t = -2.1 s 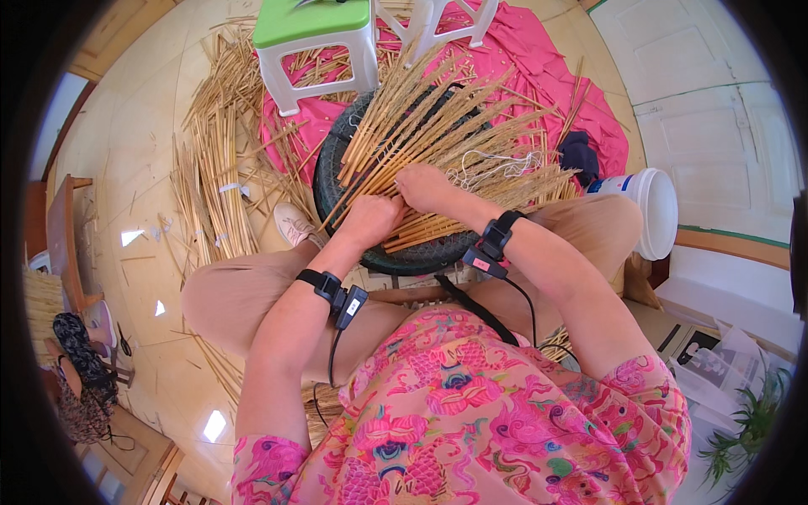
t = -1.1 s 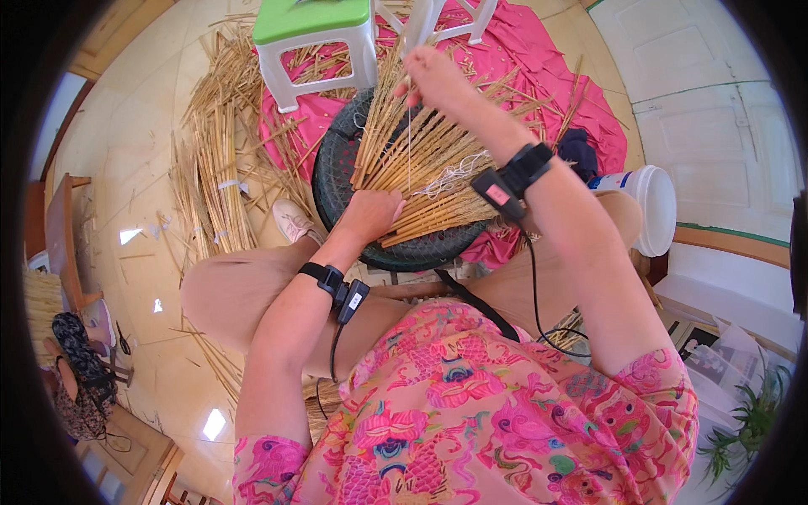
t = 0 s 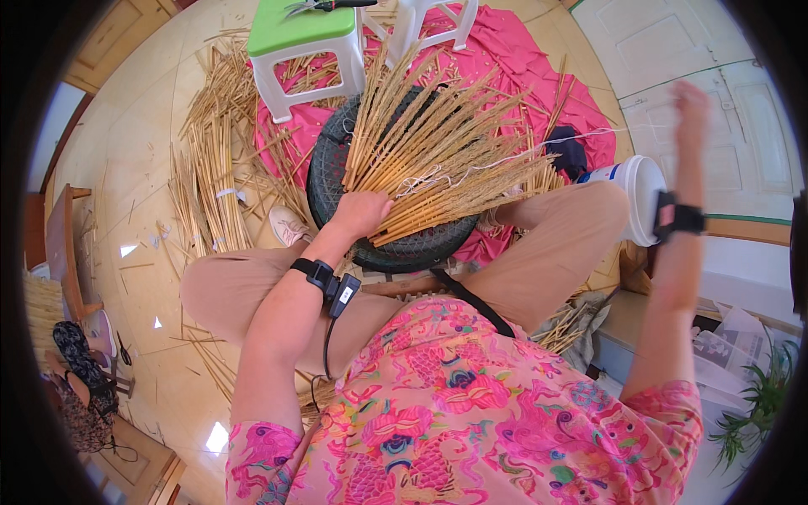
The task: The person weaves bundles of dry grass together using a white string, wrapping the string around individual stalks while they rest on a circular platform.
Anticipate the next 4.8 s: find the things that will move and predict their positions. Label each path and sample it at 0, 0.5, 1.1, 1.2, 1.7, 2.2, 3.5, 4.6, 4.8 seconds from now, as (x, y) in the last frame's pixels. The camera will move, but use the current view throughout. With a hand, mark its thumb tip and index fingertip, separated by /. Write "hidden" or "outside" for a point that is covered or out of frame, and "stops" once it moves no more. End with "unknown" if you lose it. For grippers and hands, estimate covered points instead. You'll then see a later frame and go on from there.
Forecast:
white string: (486, 165) (487, 158) (448, 177) (441, 179) (479, 157) (479, 161) (512, 165) (505, 169) (505, 168)
right hand: (684, 89)/(679, 81) (413, 198)/(417, 196) (453, 223)/(460, 216) (447, 183)/(456, 184) (422, 180)/(425, 178) (454, 98)/(457, 99) (581, 100)/(584, 100) (421, 206)/(427, 204) (421, 207)/(427, 204)

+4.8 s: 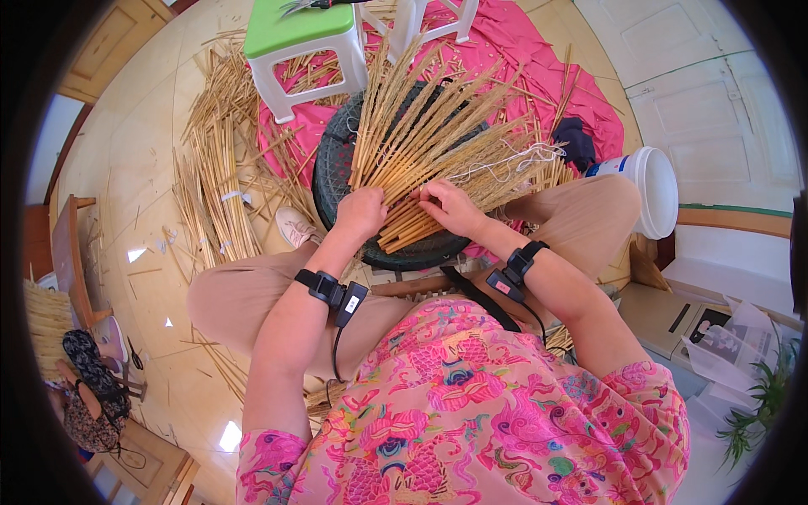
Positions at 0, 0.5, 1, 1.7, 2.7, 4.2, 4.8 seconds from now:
white string: (508, 162) (510, 160) (510, 160) (512, 166) (511, 167) (513, 156) (469, 147)
left hand: (386, 210)/(377, 203) (378, 206)/(378, 207) (386, 211)/(379, 207) (393, 199)/(380, 198) (396, 200)/(386, 198) (404, 207)/(397, 203) (398, 196)/(389, 194)
right hand: (424, 205)/(430, 203) (423, 204)/(429, 202) (423, 201)/(427, 198) (422, 210)/(421, 210) (420, 206)/(419, 208) (396, 129)/(403, 134) (501, 35)/(500, 46)

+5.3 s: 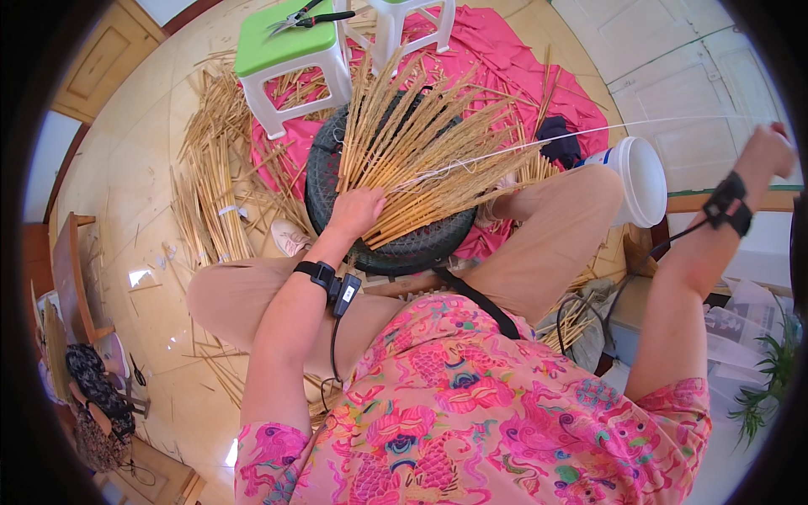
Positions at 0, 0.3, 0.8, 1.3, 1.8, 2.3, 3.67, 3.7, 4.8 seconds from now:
white string: (505, 150) (437, 170) (479, 148) (481, 143) (473, 102) (510, 91) (469, 131) (469, 131) (476, 130)
left hand: (383, 201)/(376, 201) (380, 202)/(371, 201) (382, 204)/(375, 204) (384, 206)/(374, 204) (383, 206)/(375, 205) (384, 207)/(374, 206) (360, 209)/(356, 201) (360, 209)/(357, 203) (378, 203)/(365, 208)
right hand: (760, 114)/(760, 113) (467, 131)/(463, 120) (398, 186)/(398, 184) (395, 176)/(397, 175) (500, 41)/(505, 39) (593, 19)/(596, 21) (406, 204)/(400, 195) (406, 204)/(400, 195) (410, 198)/(403, 189)

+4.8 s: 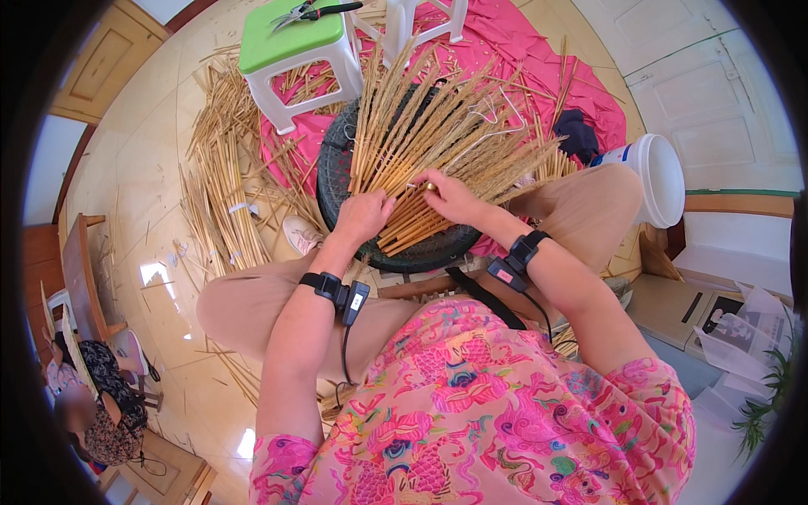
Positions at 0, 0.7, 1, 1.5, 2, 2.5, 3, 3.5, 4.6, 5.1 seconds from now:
white string: (495, 126) (494, 130) (495, 131) (493, 127) (496, 127) (494, 126) (493, 124) (486, 131) (553, 170) (490, 208)
right hand: (426, 196)/(419, 187) (417, 204)/(418, 209) (418, 204)/(419, 208) (413, 202)/(414, 205) (424, 206)/(426, 202) (423, 203)/(423, 201) (411, 195)/(414, 195) (482, 128)/(473, 120) (738, 96)/(746, 91) (607, 116)/(594, 88)

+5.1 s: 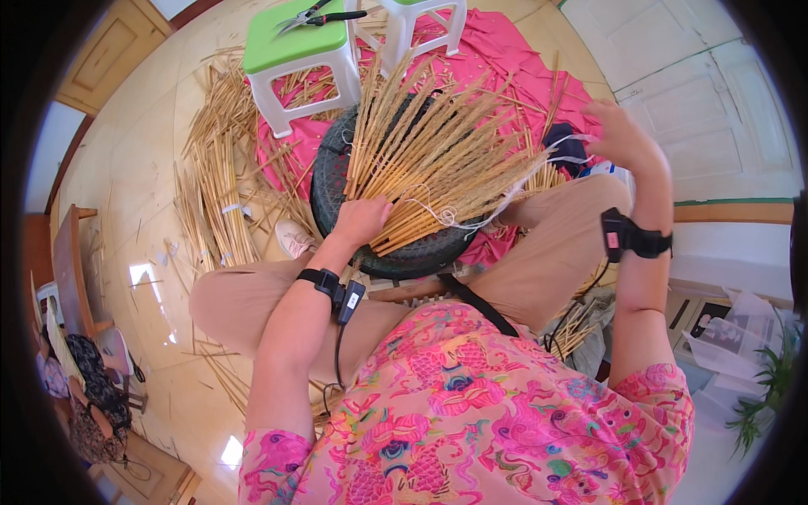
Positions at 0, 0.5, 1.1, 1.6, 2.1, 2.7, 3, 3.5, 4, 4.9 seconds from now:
white string: (482, 215) (502, 180) (499, 179) (425, 180) (437, 179) (445, 178) (445, 176) (456, 177) (484, 154) (486, 148)
left hand: (389, 206)/(378, 209) (393, 207)/(384, 204) (393, 210)/(382, 210) (391, 210)/(379, 215) (391, 208)/(380, 212) (389, 209)/(377, 214) (389, 211)/(379, 214) (394, 190)/(379, 191) (485, 166)/(479, 154) (487, 147)/(484, 148)
right hand: (596, 128)/(585, 100) (393, 193)/(398, 188) (383, 172)/(386, 172) (400, 45)/(402, 58) unknown

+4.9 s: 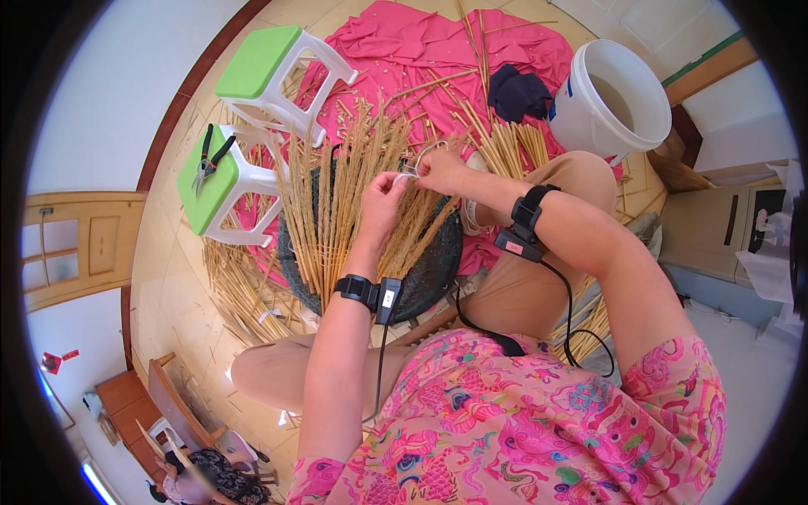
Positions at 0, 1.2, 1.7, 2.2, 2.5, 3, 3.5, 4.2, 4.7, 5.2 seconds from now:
fan of dry grass stalks: (356, 208) (356, 208) (356, 208) (366, 229) (365, 229) (364, 228) stops
white string: (409, 173) (320, 233) (314, 194) (314, 202) (335, 205) (347, 209) (347, 209) (323, 178) (426, 82) (452, 78)
left hand: (404, 176)/(404, 177) (303, 232)/(324, 226) (349, 258)/(349, 247) (356, 276)/(344, 274) (354, 287)/(351, 288) (360, 289)/(358, 290) (361, 288)/(359, 288) (360, 293)/(358, 294) (357, 292)/(356, 293) (355, 283)/(350, 285)
right hand: (420, 187)/(426, 181) (328, 235)/(327, 227) (291, 136)/(295, 137) (301, 122)/(305, 123) (326, 140)/(324, 128) (368, 261)/(363, 259) (357, 259)/(355, 255) (303, 75)/(309, 72) outside outside

